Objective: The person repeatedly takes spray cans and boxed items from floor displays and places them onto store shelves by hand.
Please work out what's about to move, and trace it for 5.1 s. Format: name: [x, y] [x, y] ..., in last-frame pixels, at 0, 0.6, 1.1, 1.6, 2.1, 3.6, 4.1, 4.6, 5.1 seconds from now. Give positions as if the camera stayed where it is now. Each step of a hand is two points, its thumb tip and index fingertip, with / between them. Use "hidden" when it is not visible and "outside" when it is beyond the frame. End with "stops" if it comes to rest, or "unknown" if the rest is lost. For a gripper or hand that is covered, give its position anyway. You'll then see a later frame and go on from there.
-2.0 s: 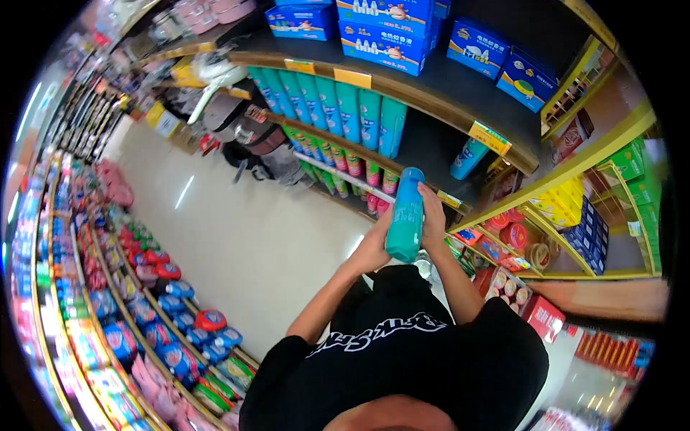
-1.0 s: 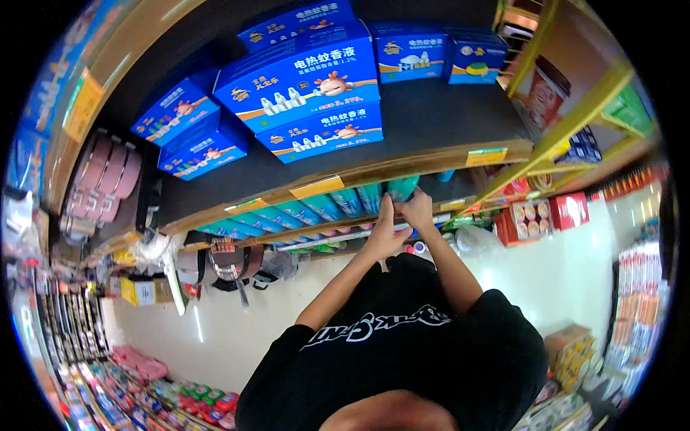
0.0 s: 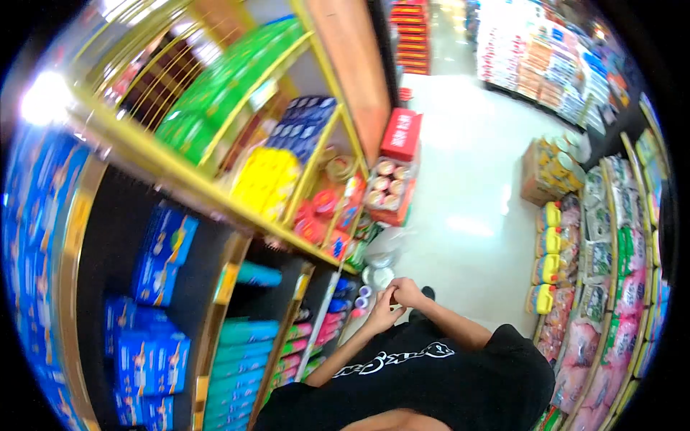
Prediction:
teal and blue spray can: hidden hidden outside outside outside outside outside outside [441, 3]
left hand: [405, 309]/[393, 285] [495, 175]/[489, 157] [511, 100]/[509, 97] [491, 50]/[488, 48] [459, 23]/[460, 25] outside outside outside/[416, 0] [449, 13]/[444, 17]
right hand: [392, 289]/[389, 288] [486, 164]/[485, 168] [504, 109]/[504, 111] [489, 52]/[488, 52] [460, 27]/[459, 26] outside outside outside/[415, 0] [448, 12]/[443, 15]

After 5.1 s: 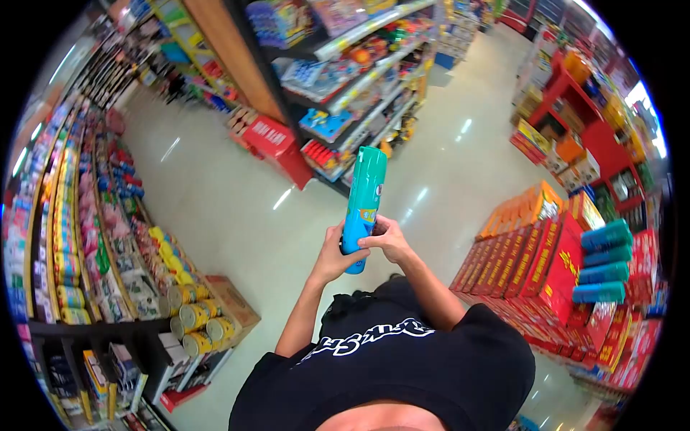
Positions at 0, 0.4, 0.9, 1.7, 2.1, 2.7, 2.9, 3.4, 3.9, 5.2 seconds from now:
teal and blue spray can: [363, 210] [235, 174] [162, 152] [151, 99] [152, 83] [153, 67] [159, 58] [170, 48] [169, 47] hidden
left hand: [367, 253]/[348, 218] [261, 211]/[253, 199] [186, 178]/[184, 175] [157, 117]/[162, 114] [159, 101]/[159, 100] [161, 78]/[163, 72] [166, 68]/[170, 62] [174, 59]/[181, 55] [168, 63]/[178, 61] [167, 111]/[166, 117]
right hand: [360, 242]/[357, 220] [253, 193]/[253, 181] [168, 155]/[171, 153] [158, 99]/[163, 98] [155, 84]/[161, 81] [156, 71]/[162, 65] [161, 64]/[165, 57] [171, 53]/[178, 49] [176, 48]/[184, 43] [167, 101]/[173, 103]

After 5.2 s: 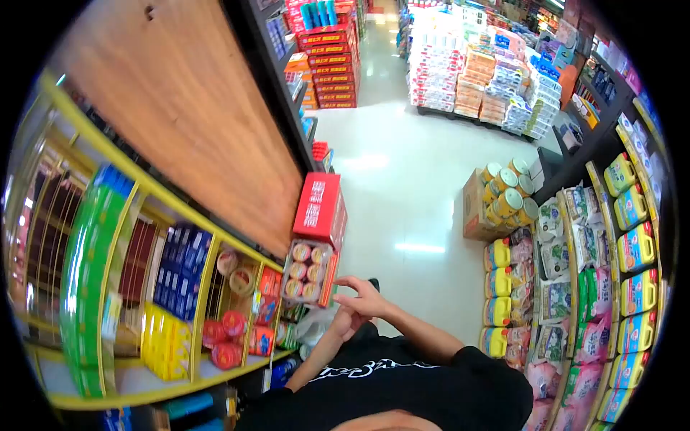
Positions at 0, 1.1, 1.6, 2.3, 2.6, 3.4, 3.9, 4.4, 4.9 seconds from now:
teal and blue spray can: [331, 13] [331, 13] [331, 13] [331, 13] [331, 13] [332, 14] [343, 20] [366, 39] [385, 71]
left hand: [357, 296]/[368, 296] [373, 77]/[375, 79] [368, 52]/[371, 52] [350, 31]/[351, 32] [343, 22]/[341, 25] [339, 15]/[330, 15] [349, 18]/[340, 22] [370, 35]/[367, 44] [383, 65]/[391, 76]
right hand: [338, 297]/[336, 279] [361, 69]/[359, 68] [358, 39]/[358, 40] [343, 21]/[342, 22] [341, 13]/[340, 15] [335, 10]/[331, 10] [343, 14]/[337, 19] [367, 32]/[360, 38] [387, 62]/[379, 71]

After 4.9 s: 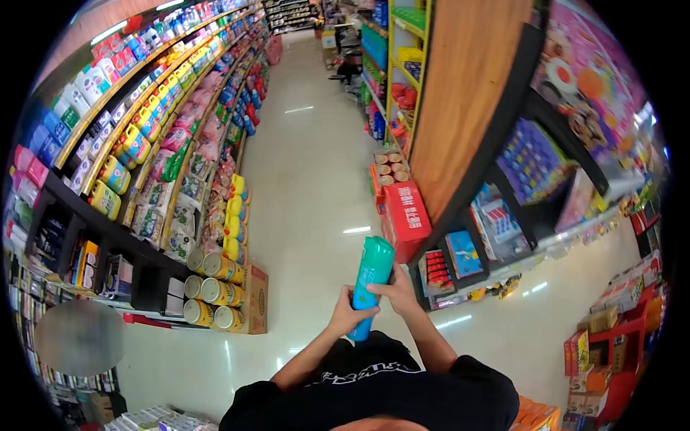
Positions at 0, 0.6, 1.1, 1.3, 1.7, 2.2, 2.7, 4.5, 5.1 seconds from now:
teal and blue spray can: [370, 288] [319, 155] [333, 100] [333, 86] [347, 66] [371, 53] [384, 54] hidden hidden
left hand: [378, 310]/[360, 292] [324, 171]/[316, 164] [329, 111]/[326, 109] [332, 94]/[329, 92] [342, 72]/[342, 73] [362, 58]/[371, 57] [373, 56]/[381, 57] [336, 126]/[340, 133] [340, 177]/[351, 207]
right hand: [368, 286]/[377, 265] [313, 145]/[320, 138] [327, 95]/[334, 93] [328, 82]/[337, 79] [340, 63]/[349, 59] [364, 51]/[373, 46] [377, 49]/[385, 52] [356, 102]/[359, 115] [358, 214]/[362, 216]

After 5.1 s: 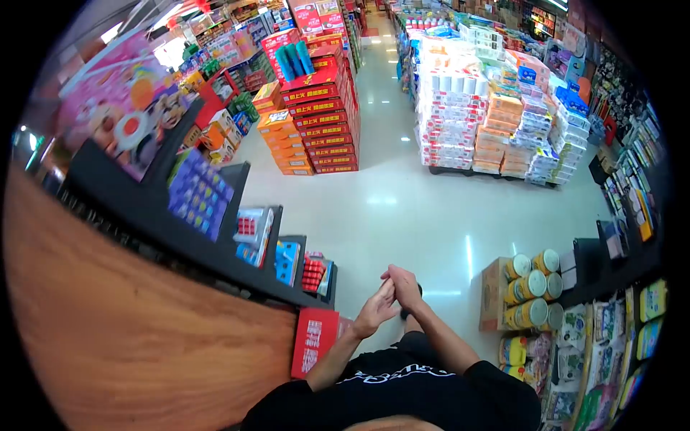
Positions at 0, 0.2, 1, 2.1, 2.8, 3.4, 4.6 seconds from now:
teal and blue spray can: [285, 65] [285, 65] [285, 65] [283, 62] [291, 57] [314, 73] [443, 301]
left hand: [400, 309]/[394, 275] [404, 215]/[395, 200] [331, 97]/[341, 99] [292, 73]/[281, 75] [300, 77]/[291, 74] [331, 93]/[321, 92] [448, 276]/[450, 306]
right hand: [388, 266]/[382, 277] [397, 197]/[387, 206] [334, 87]/[333, 95] [293, 65]/[294, 68] [289, 64]/[291, 62] [323, 85]/[316, 89] [428, 317]/[418, 327]

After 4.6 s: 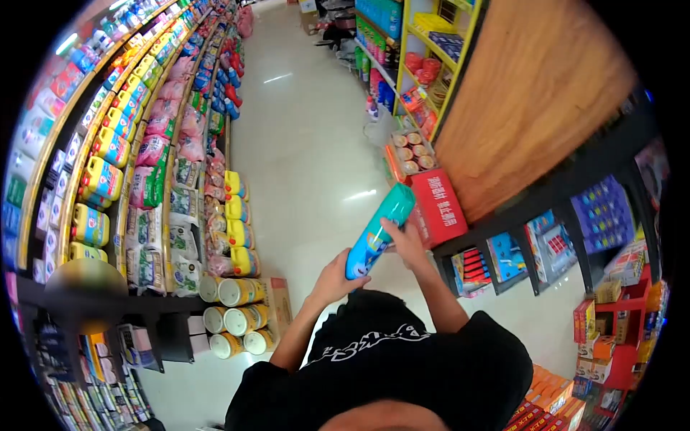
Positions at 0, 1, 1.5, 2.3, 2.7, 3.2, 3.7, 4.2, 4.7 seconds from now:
teal and blue spray can: [378, 233] [333, 8] outside outside outside hidden hidden hidden hidden
left hand: [368, 280]/[355, 253] [343, 69]/[343, 62] [371, 30]/[376, 22] [383, 28]/[392, 29] [378, 35]/[388, 38] [362, 80]/[373, 83] [347, 135]/[349, 146] [390, 237]/[389, 245] [450, 365]/[445, 367]
right hand: [381, 223]/[383, 219] [342, 51]/[356, 48] [370, 23]/[385, 18] [392, 15]/[408, 19] [393, 14]/[408, 21] [365, 60]/[373, 71] [385, 116]/[380, 141] [430, 240]/[408, 257] [482, 374]/[465, 381]

